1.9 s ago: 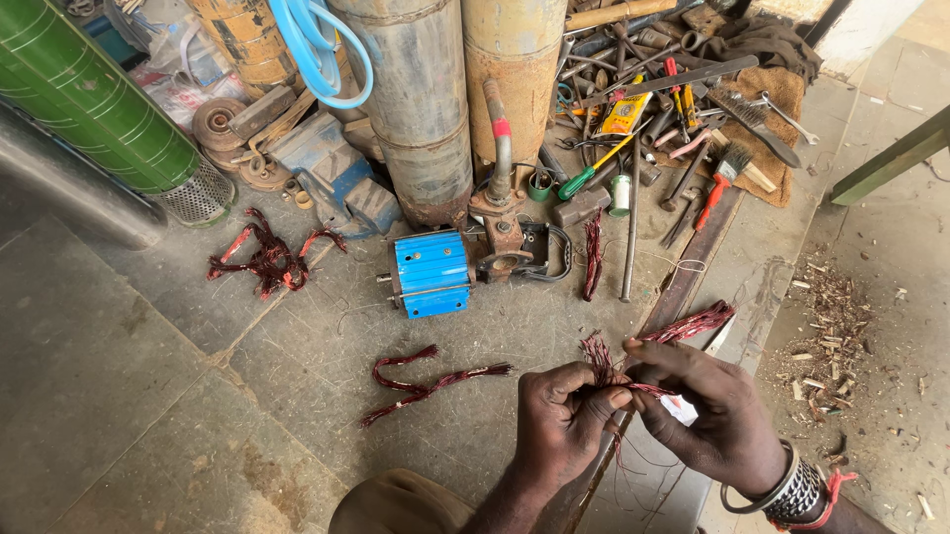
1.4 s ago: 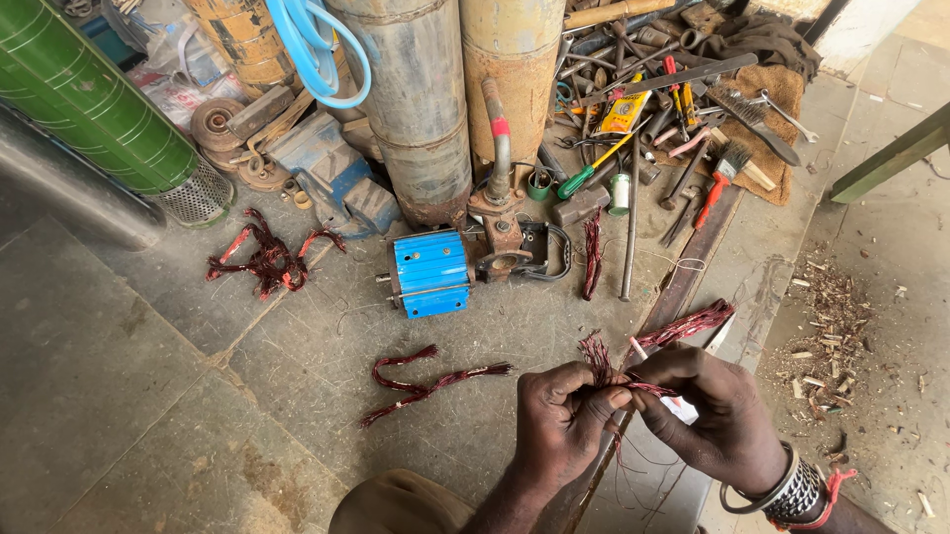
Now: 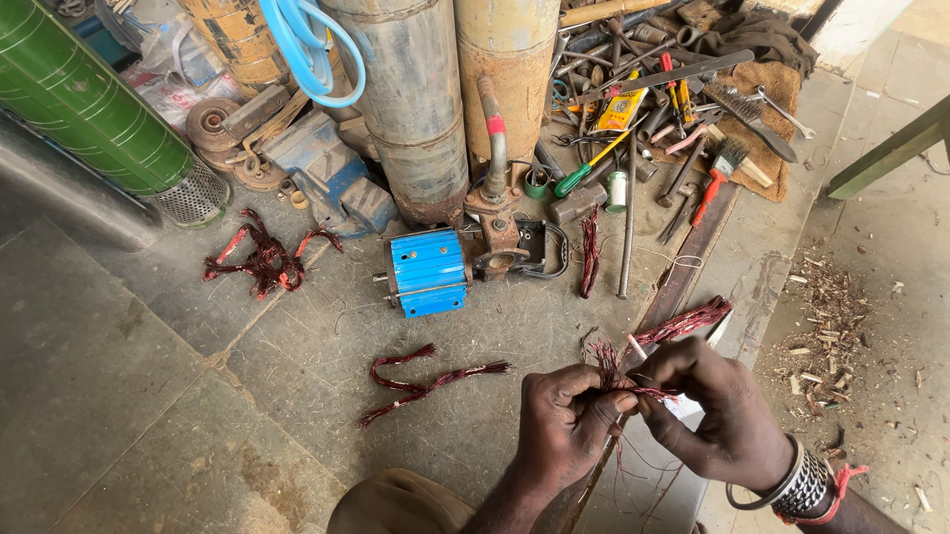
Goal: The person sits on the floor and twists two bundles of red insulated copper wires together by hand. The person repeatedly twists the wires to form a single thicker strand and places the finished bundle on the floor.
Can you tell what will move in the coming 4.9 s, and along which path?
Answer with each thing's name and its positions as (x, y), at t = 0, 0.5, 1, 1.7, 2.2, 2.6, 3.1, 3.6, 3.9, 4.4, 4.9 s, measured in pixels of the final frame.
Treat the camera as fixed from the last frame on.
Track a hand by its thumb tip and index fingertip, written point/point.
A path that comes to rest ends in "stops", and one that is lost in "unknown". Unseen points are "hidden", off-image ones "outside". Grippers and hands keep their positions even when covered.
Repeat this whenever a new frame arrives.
dark red copper wire bundle: (615, 377) (614, 379) (621, 383) (627, 389) (627, 394) (628, 396) (625, 394) (628, 390) (625, 388) (610, 386) (614, 396)
left hand: (630, 391)/(624, 399) (626, 388)/(624, 392) (639, 395)/(618, 406) (643, 406)/(634, 409) (650, 418)/(643, 412) (649, 421)/(643, 414) (643, 414)/(628, 415) (645, 413)/(631, 410) (632, 397)/(618, 404) (619, 392)/(620, 392) (617, 399)/(613, 403)
right hand: (646, 410)/(647, 379) (650, 395)/(657, 393) (639, 392)/(639, 383) (652, 407)/(640, 355) (654, 418)/(643, 362) (649, 425)/(644, 361) (651, 414)/(654, 390) (652, 389)/(648, 379) (652, 389)/(655, 383) (636, 402)/(640, 392) (640, 415)/(655, 395)

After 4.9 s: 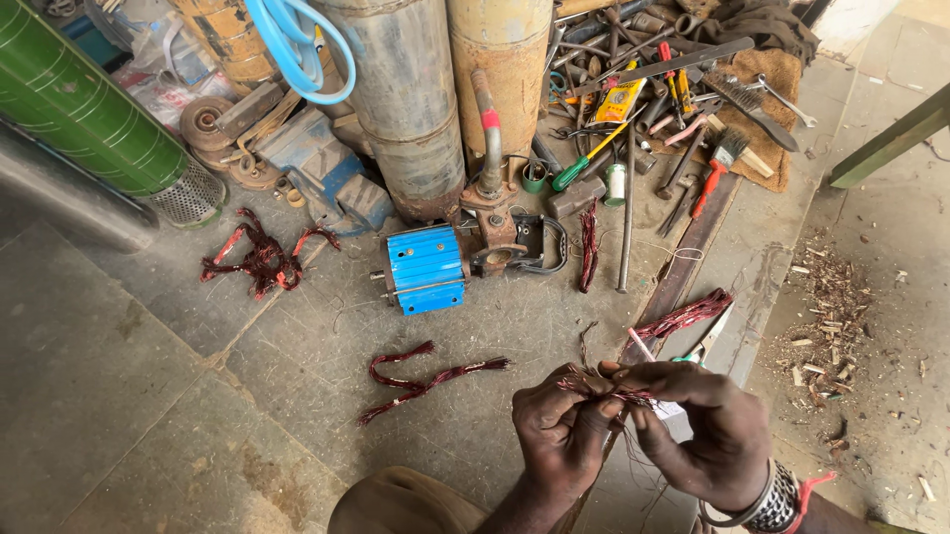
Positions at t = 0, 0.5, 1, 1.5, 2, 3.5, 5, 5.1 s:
dark red copper wire bundle: (609, 392) (611, 396) (608, 402) (614, 402) (615, 403) (606, 389) (627, 403) (624, 399)
left hand: (612, 394)/(609, 398) (614, 394)/(609, 396) (629, 396)/(622, 384) (629, 398)/(623, 386) (631, 401)/(624, 395) (610, 394)/(611, 394) (627, 407)/(629, 401) (625, 402)/(625, 396)
right hand: (635, 410)/(649, 389) (634, 414)/(642, 391) (640, 403)/(648, 389) (642, 411)/(650, 402) (643, 413)/(649, 403) (631, 407)/(627, 389) (653, 402)/(648, 392) (647, 397)/(642, 388)

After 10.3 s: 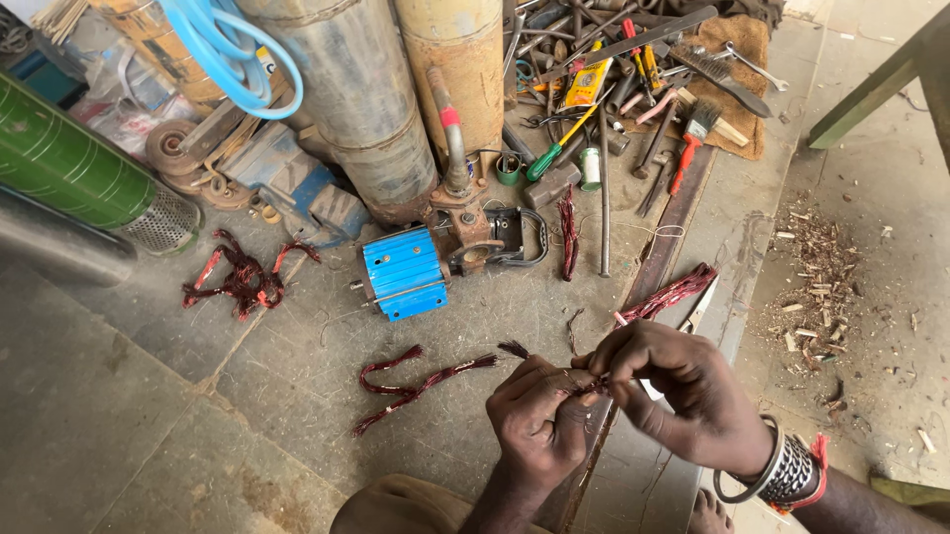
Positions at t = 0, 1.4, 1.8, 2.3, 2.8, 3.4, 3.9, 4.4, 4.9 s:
left hand: (588, 382)/(591, 376) (599, 381)/(593, 380) (600, 383)/(595, 383) (599, 382)/(594, 381) (603, 385)/(596, 386) (583, 374)/(582, 365) (580, 371)/(584, 358) (580, 369)/(589, 368) (582, 370)/(592, 374)
right hand: (617, 395)/(615, 387) (613, 390)/(618, 382) (612, 391)/(618, 383) (615, 392)/(610, 372) (609, 388)/(611, 388) (606, 383)/(623, 388) (606, 390)/(630, 392) (605, 394)/(609, 347) (606, 394)/(620, 372)

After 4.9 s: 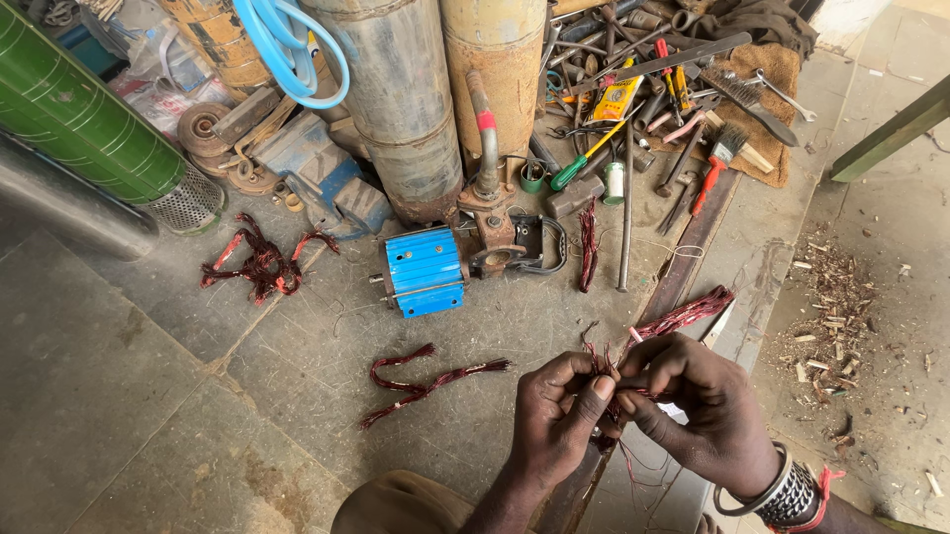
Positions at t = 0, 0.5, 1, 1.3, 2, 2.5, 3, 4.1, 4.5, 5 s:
dark red copper wire bundle: (613, 389) (614, 389) (619, 390) (621, 390) (622, 391) (634, 405) (626, 402) stops
left hand: (606, 378)/(615, 383) (607, 380)/(619, 382) (613, 381)/(620, 385) (614, 384)/(618, 382) (618, 385)/(612, 385) (625, 392)/(623, 392) (617, 384)/(615, 386) stops
right hand: (629, 404)/(644, 383) (628, 404)/(630, 375) (633, 397)/(634, 386) (639, 396)/(646, 392) (644, 393)/(652, 393) (684, 347)/(689, 343) (668, 382)/(653, 351) (664, 380)/(644, 355) (664, 385)/(653, 388) (642, 405)/(642, 357)

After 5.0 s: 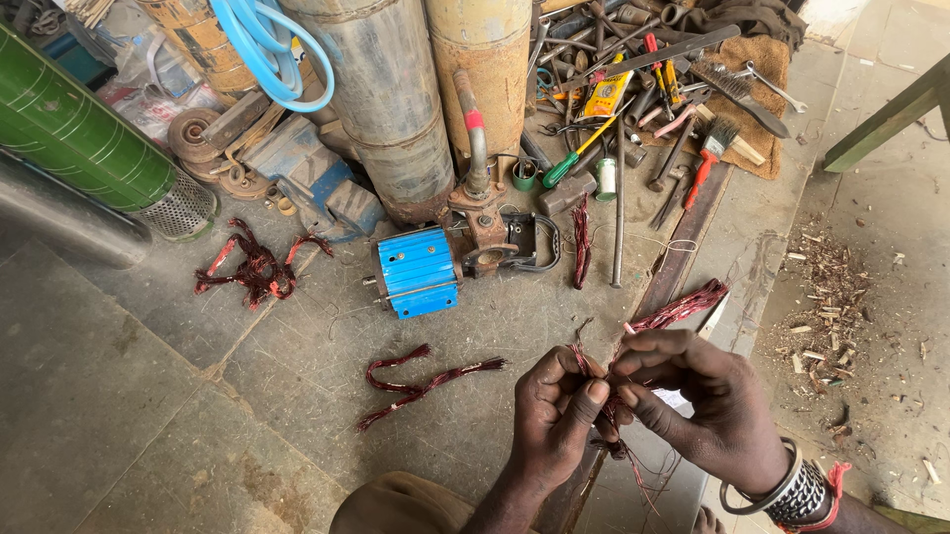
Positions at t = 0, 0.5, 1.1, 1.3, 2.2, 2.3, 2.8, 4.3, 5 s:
left hand: (600, 381)/(600, 377) (598, 381)/(601, 378) (601, 382)/(601, 379) (603, 383)/(602, 381) (607, 388)/(603, 386) (610, 392)/(602, 386) (624, 395)/(610, 384) (605, 378)/(604, 372) (600, 378)/(603, 369)
right hand: (632, 401)/(631, 354) (632, 400)/(635, 368) (630, 400)/(643, 375) (634, 401)/(633, 357) (631, 400)/(634, 387) (633, 398)/(637, 381) (637, 399)/(633, 384) (621, 397)/(622, 378) (626, 395)/(630, 367)

